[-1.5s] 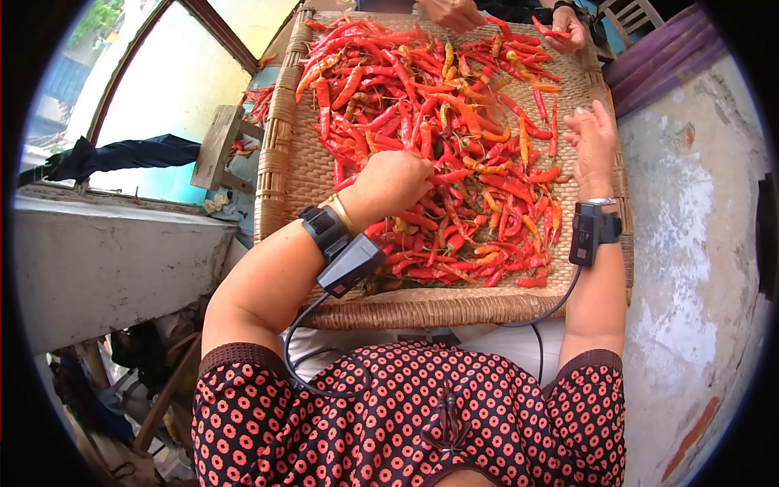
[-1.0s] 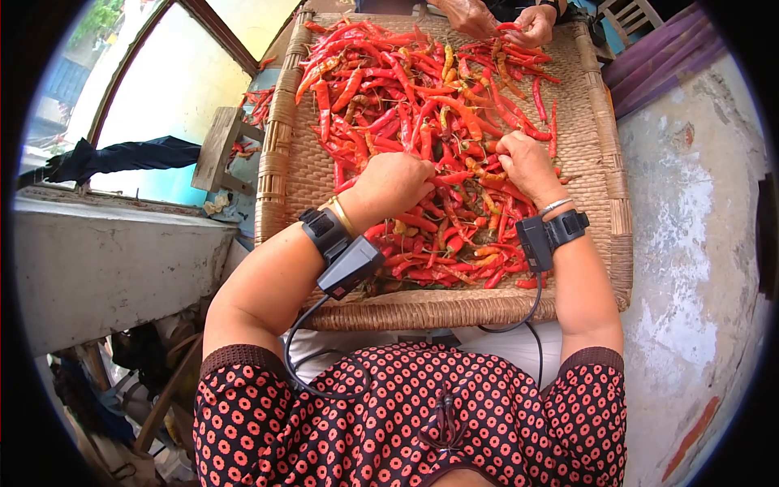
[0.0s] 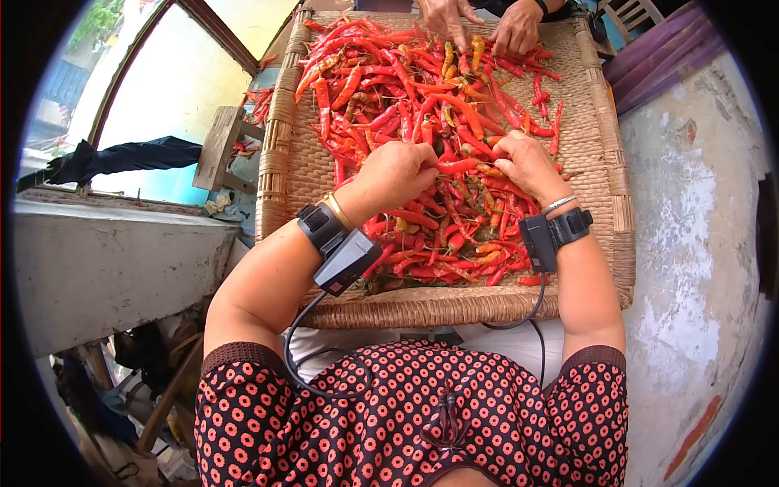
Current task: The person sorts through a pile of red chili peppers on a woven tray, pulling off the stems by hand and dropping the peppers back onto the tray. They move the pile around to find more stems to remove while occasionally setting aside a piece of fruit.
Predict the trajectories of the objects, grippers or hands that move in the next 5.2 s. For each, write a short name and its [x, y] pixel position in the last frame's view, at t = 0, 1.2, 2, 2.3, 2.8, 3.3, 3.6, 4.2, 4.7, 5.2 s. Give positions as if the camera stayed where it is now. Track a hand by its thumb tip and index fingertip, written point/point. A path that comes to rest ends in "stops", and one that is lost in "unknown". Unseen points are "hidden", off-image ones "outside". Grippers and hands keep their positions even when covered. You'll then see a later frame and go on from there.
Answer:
yellow-orange chili pepper: [489, 169] hidden [484, 166] [465, 172] [502, 109] hidden hidden hidden hidden hidden
long orange-red chili pepper: [465, 111] [465, 111] [465, 111] [465, 111] [465, 111] [465, 111] [465, 111] [465, 111] [453, 140] hidden
left hand: [431, 173]/[428, 166] [448, 160]/[448, 169] [428, 160]/[434, 149] [451, 181]/[456, 163] [442, 162]/[439, 149] [441, 170]/[443, 154] [448, 167]/[449, 147] [450, 168]/[450, 162] [429, 162]/[430, 146] [433, 157]/[440, 132]
right hand: [499, 162]/[499, 152] [478, 161]/[469, 156] [493, 175]/[495, 164] [478, 183]/[468, 178] [525, 124]/[517, 114] [469, 155]/[463, 134] [478, 137]/[476, 129] [500, 128]/[489, 126] [494, 138]/[488, 122] [470, 159]/[460, 142]

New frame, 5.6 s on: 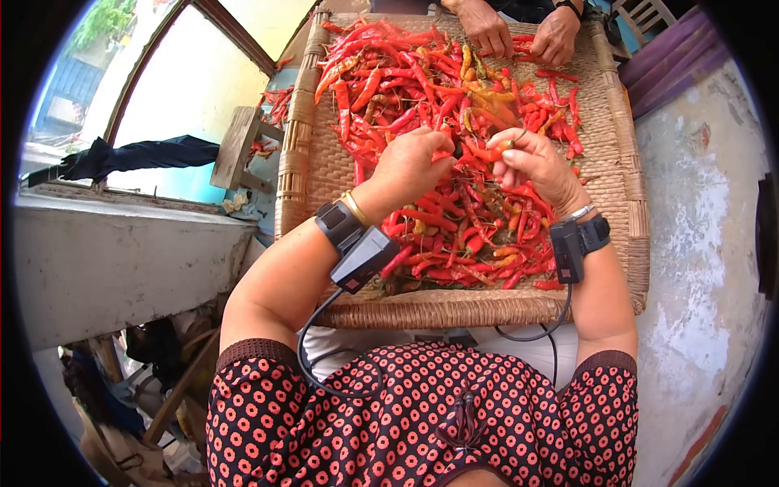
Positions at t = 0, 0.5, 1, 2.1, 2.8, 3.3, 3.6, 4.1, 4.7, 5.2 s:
small orange chili pepper: [493, 151] [523, 96] [523, 96] hidden hidden hidden hidden hidden hidden hidden
orange-red chili pepper: hidden hidden hidden hidden [468, 193] [479, 173] [501, 164] hidden hidden hidden
red chili pepper: hidden hidden hidden hidden hidden hidden hidden hidden [466, 156] [490, 131]
left hand: [449, 163]/[449, 148] [437, 180]/[438, 169] [448, 186]/[447, 170] [449, 169]/[445, 148] [466, 206]/[477, 178] [475, 186]/[475, 165] [463, 197]/[461, 187] [450, 175]/[454, 155] [468, 202]/[479, 186] [450, 165]/[452, 129]
right hand: [504, 155]/[488, 151] [496, 156]/[491, 139] [494, 142]/[497, 141] [577, 109]/[565, 107] [483, 155]/[476, 145] [500, 153]/[492, 154] [535, 131]/[526, 133] [515, 141]/[510, 128] [475, 166]/[466, 153] [526, 133]/[511, 130]

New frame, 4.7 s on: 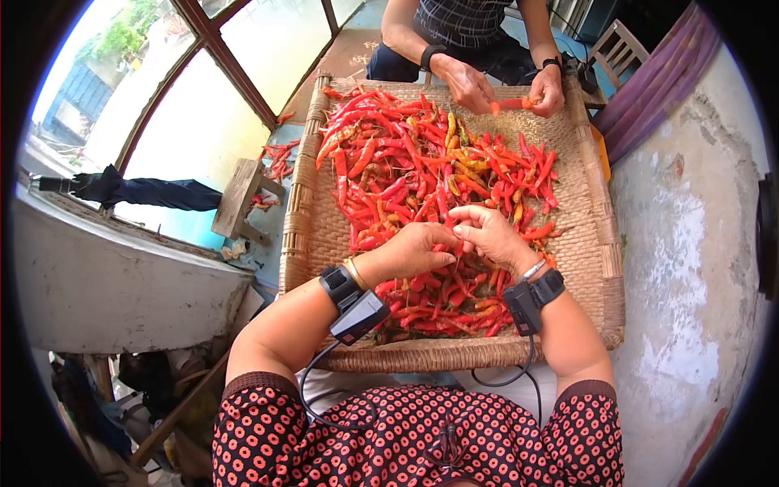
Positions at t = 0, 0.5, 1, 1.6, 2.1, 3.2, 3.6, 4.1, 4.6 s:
red chili pepper: [448, 220] [469, 198] hidden hidden hidden hidden hidden hidden hidden
red chili pepper: hidden hidden [470, 243] [515, 218] [532, 167] hidden hidden hidden hidden
red chili pepper: hidden hidden hidden hidden [452, 231] [436, 209] [445, 219] hidden hidden
left hand: [449, 261]/[460, 246] [434, 229]/[436, 197] [440, 265]/[428, 240] [432, 233]/[427, 224] [440, 240]/[436, 233] [438, 213]/[438, 219] [438, 214]/[440, 218] [430, 252]/[432, 243] [423, 237]/[419, 232]
right hand: [455, 229]/[448, 217] [500, 197]/[487, 196] [485, 247]/[486, 238] [511, 203]/[507, 204] [563, 159]/[556, 153] [542, 167]/[546, 149] [467, 231]/[461, 227] [495, 203]/[492, 196] [468, 243]/[467, 240]

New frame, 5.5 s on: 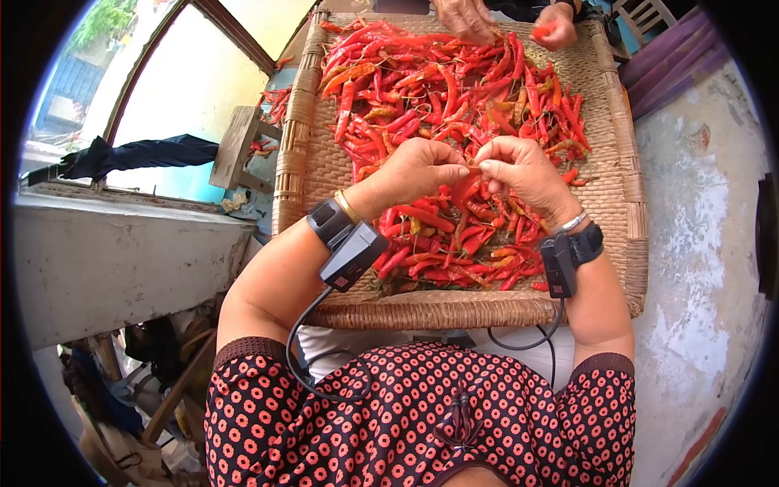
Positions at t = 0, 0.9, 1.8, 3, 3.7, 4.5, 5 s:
long red chili pepper: hidden hidden hidden hidden [440, 173] [454, 189] hidden
left hand: [466, 173]/[461, 177] [455, 187]/[457, 179] [440, 187]/[433, 181] [417, 215]/[425, 196] [427, 166]/[426, 151] [459, 172]/[461, 172] [450, 160]/[449, 162]
right hand: [482, 167]/[476, 162] [471, 183]/[465, 168] [482, 176]/[489, 162] [547, 116]/[547, 109] [509, 174]/[509, 172] [474, 168]/[478, 168] [562, 107]/[560, 102]

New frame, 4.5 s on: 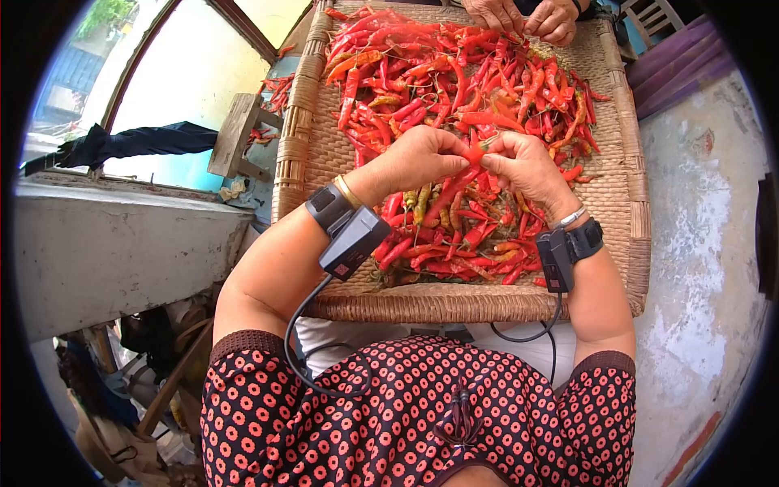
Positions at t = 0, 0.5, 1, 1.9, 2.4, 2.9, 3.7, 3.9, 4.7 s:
red chili pepper: hidden [473, 137] [481, 163] hidden hidden hidden hidden hidden hidden
long red chili pepper: hidden hidden hidden hidden [478, 164] [478, 164] [477, 154] [479, 153] [522, 123]
left hand: [465, 163]/[467, 163] [457, 150]/[455, 153] [471, 169]/[467, 174] [468, 174]/[466, 166] [409, 143]/[404, 127] [422, 145]/[420, 140] [449, 152]/[438, 156] [447, 157]/[437, 153] [461, 170]/[453, 167]
right hand: [481, 159]/[485, 160] [571, 102]/[569, 98] [489, 152]/[482, 149] [495, 169]/[496, 159] [525, 136]/[525, 119] [510, 141]/[514, 132] [475, 169]/[490, 163] [478, 166]/[494, 162] [521, 126]/[516, 127]

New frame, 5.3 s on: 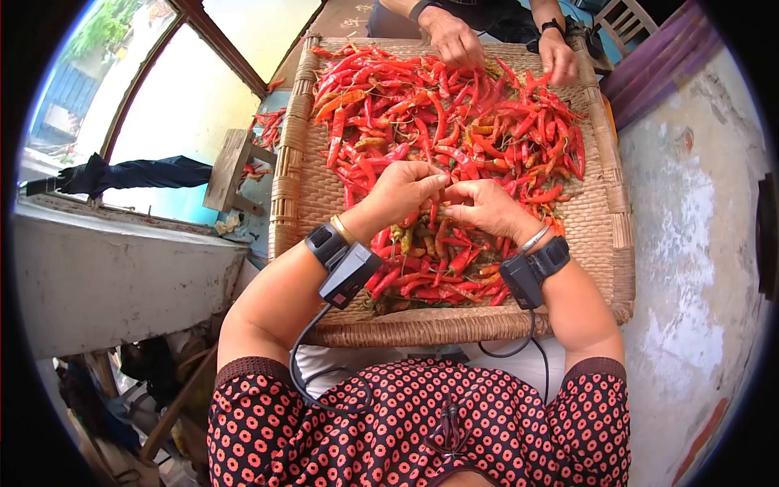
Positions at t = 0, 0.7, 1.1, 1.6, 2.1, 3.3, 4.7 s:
orange-red chili pepper: hidden hidden [481, 154] [470, 182] hidden hidden hidden
left hand: [445, 176]/[446, 185] [431, 207]/[428, 196] [414, 223]/[408, 212] [447, 190]/[444, 170] [444, 210]/[438, 212] [458, 177]/[453, 170] outside
right hand: [446, 209]/[445, 197] [497, 157]/[496, 148] [480, 166]/[486, 147] [475, 164]/[474, 166] [500, 220]/[496, 206] [510, 213]/[511, 197] [534, 198]/[535, 185]

